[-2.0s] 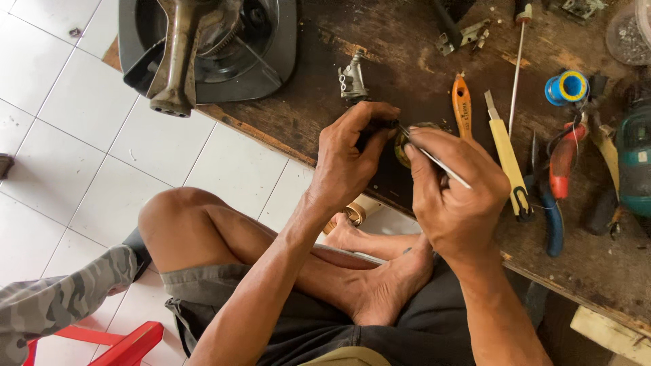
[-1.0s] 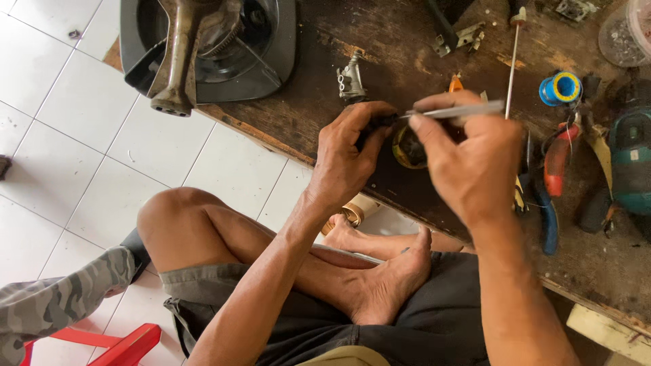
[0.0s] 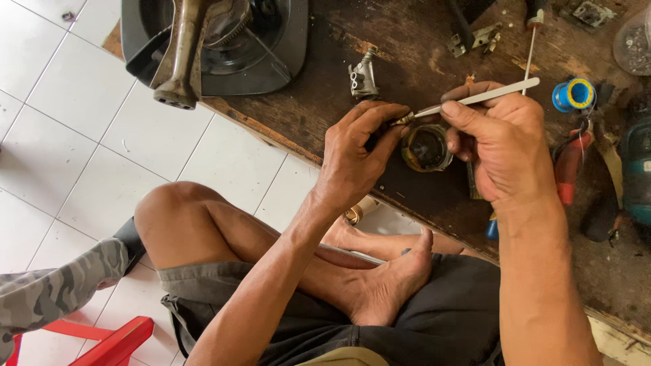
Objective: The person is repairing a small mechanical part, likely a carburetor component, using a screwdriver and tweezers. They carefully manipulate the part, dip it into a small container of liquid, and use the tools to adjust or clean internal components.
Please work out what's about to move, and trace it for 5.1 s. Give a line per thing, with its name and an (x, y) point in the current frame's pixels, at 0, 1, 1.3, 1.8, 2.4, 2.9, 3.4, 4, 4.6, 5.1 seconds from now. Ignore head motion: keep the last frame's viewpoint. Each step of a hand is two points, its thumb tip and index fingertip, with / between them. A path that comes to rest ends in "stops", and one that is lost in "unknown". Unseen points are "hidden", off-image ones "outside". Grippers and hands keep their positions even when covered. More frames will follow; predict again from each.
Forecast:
long metal tweezers: (475, 99) (515, 109) (503, 123) (515, 128) (516, 154) (567, 134) (473, 193) (486, 205) (486, 217) (429, 179)
small brass valve part: (402, 120) (401, 117) (402, 118) (396, 117) (396, 105) (389, 94) (414, 123) (418, 137) (394, 133) (146, 169)
left hand: (405, 125)/(406, 109) (404, 126)/(398, 100) (403, 125)/(399, 98) (398, 123)/(400, 108) (397, 111)/(396, 93) (398, 103)/(392, 85) (432, 132)/(419, 112) (428, 147)/(420, 129) (403, 142)/(402, 121) (157, 167)/(147, 152)
right hand: (443, 103)/(453, 99) (473, 110)/(474, 105) (464, 118)/(471, 115) (481, 122)/(490, 118) (488, 145)/(490, 137) (539, 120)/(519, 106) (458, 145)/(455, 135) (472, 162)/(475, 159) (469, 169)/(471, 166) (417, 139)/(419, 135)

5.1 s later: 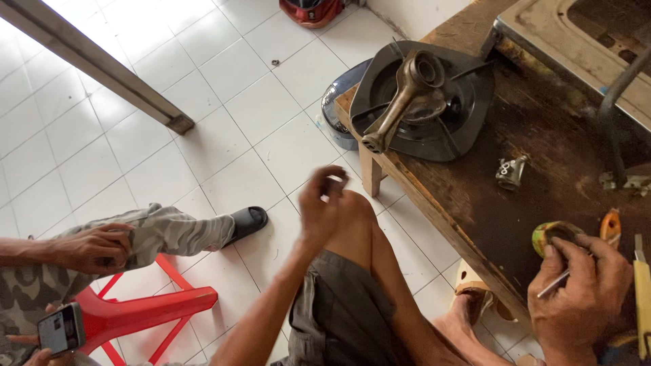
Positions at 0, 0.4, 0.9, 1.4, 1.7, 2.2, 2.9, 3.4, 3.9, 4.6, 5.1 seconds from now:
long metal tweezers: (557, 282) (572, 273) (587, 290) (629, 299) (617, 294) (649, 316) (650, 313) (649, 308) (643, 305) outside (320, 207)
small brass valve part: (334, 183) (303, 147) (363, 178) (551, 236) (555, 230) (545, 223) (552, 228) (549, 229) (551, 227) (532, 216) (537, 220)
left hand: (339, 184)/(342, 173) (312, 143)/(309, 139) (372, 181)/(372, 172) (554, 244)/(558, 230) (561, 242)/(560, 225) (551, 236)/(546, 225) (560, 241)/(553, 229) (557, 241)/(550, 227) (556, 240)/(549, 227) (543, 225)/(538, 208) (541, 228)/(542, 210)
right hand: (556, 244)/(558, 241) (557, 245)/(561, 243) (582, 249)/(587, 248) (593, 247)/(594, 238) (581, 247)/(580, 239) (626, 274)/(613, 264) (609, 285)/(619, 274) (607, 279)/(615, 271) (606, 275)/(616, 268) (627, 269)/(632, 257) (349, 212)/(331, 189)

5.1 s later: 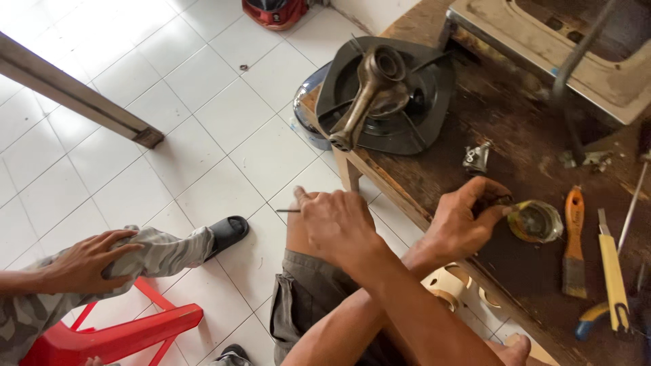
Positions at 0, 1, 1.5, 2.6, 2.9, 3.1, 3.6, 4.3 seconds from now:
long metal tweezers: (291, 210) outside (640, 300) (640, 297) outside outside outside outside
small brass valve part: (503, 201) (503, 198) (540, 218) (538, 225) (533, 222) (540, 225) (552, 232) (549, 239)
left hand: (507, 208)/(507, 191) (507, 208)/(503, 199) (544, 230)/(540, 220) (542, 236)/(538, 223) (535, 233)/(534, 216) (541, 236)/(548, 219) (557, 243)/(568, 227) (549, 248)/(556, 232)
right hand: (321, 212)/(301, 190) (610, 250)/(602, 238) (600, 276)/(600, 261) (591, 274)/(591, 266) (626, 269)/(629, 263) (635, 264)/(635, 255) (628, 262)/(638, 253) (628, 271)/(632, 258)

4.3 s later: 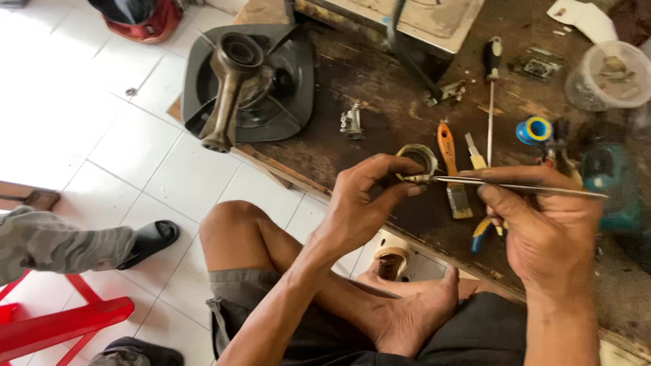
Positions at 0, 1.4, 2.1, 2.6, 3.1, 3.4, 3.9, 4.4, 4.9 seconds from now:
long metal tweezers: (519, 187) (505, 189) (489, 203) (470, 215) (470, 221) (472, 217) (495, 219) (475, 224) (491, 188)
small brass valve part: (416, 178) (414, 183) (410, 188) (407, 188) (410, 189) (409, 189) (407, 189) (410, 190) (413, 190)
left hand: (418, 186)/(420, 170) (416, 192)/(418, 174) (405, 194)/(421, 176) (407, 192)/(416, 180) (405, 192)/(418, 179) (410, 195)/(419, 180) (410, 194)/(421, 179) (412, 196)/(421, 182) (421, 199)/(425, 177)
right hand: (484, 184)/(484, 172) (466, 190)/(471, 178) (449, 197)/(446, 185) (433, 208)/(423, 191) (430, 208)/(423, 197) (434, 207)/(429, 192) (451, 207)/(447, 195) (439, 209)/(432, 199) (462, 191)/(459, 184)

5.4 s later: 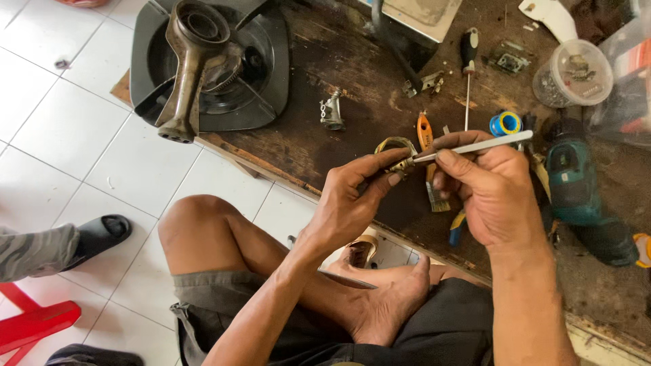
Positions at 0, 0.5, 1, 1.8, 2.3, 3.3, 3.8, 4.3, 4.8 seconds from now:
long metal tweezers: (473, 146) (476, 98) (502, 81) (537, 135) (516, 177) (454, 214) (466, 215) (453, 212) (468, 191)
small brass valve part: (403, 166) (410, 153) (437, 154) (429, 153) (404, 153) (408, 152) (410, 157) (406, 158) (412, 160)
left hand: (398, 176)/(407, 150) (412, 164)/(422, 131) (442, 172)/(439, 140) (436, 170)/(431, 138) (411, 164)/(404, 134) (412, 168)/(409, 138) (419, 170)/(411, 143) (410, 168)/(407, 147) (410, 163)/(409, 153)
right hand: (440, 155)/(439, 144) (441, 125)/(444, 106) (466, 117)/(469, 97) (482, 142)/(501, 129) (466, 165)/(485, 169) (431, 194)/(436, 175) (440, 193)/(470, 169) (426, 189)/(459, 170) (448, 181)/(468, 161)

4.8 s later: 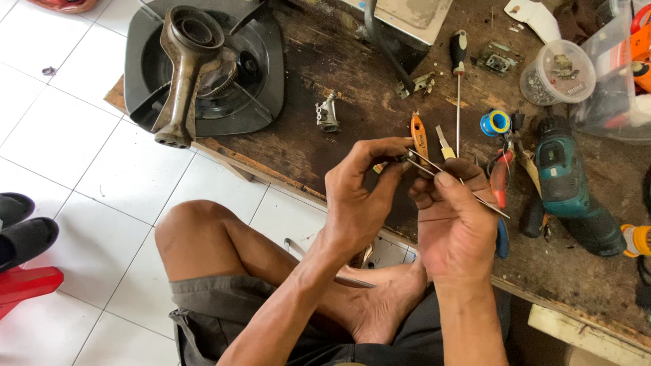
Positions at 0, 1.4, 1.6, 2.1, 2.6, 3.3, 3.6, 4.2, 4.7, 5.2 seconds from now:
long metal tweezers: (459, 185) (470, 201) (478, 201) (479, 201) (470, 200) (478, 203) (479, 205) (463, 210) (490, 194) (491, 213)
small brass valve part: (404, 157) (407, 150) (409, 147) (412, 145) (412, 147) (411, 153) (412, 151) (409, 156) (405, 165) (407, 166)
left hand: (402, 160)/(401, 150) (406, 160)/(404, 136) (408, 159)/(410, 127) (411, 157)/(414, 124) (411, 161)/(413, 132) (410, 164)/(414, 141) (411, 164)/(414, 136) (413, 165)/(407, 148) (406, 171)/(404, 158) (394, 167)/(405, 157)
right hand: (439, 176)/(457, 156) (439, 179)/(455, 167) (447, 179)/(467, 167) (449, 178)/(474, 162) (441, 177)/(466, 159) (442, 180)/(469, 161) (445, 181)/(474, 163) (432, 185)/(451, 170) (453, 183)/(468, 156) (446, 188)/(456, 181)

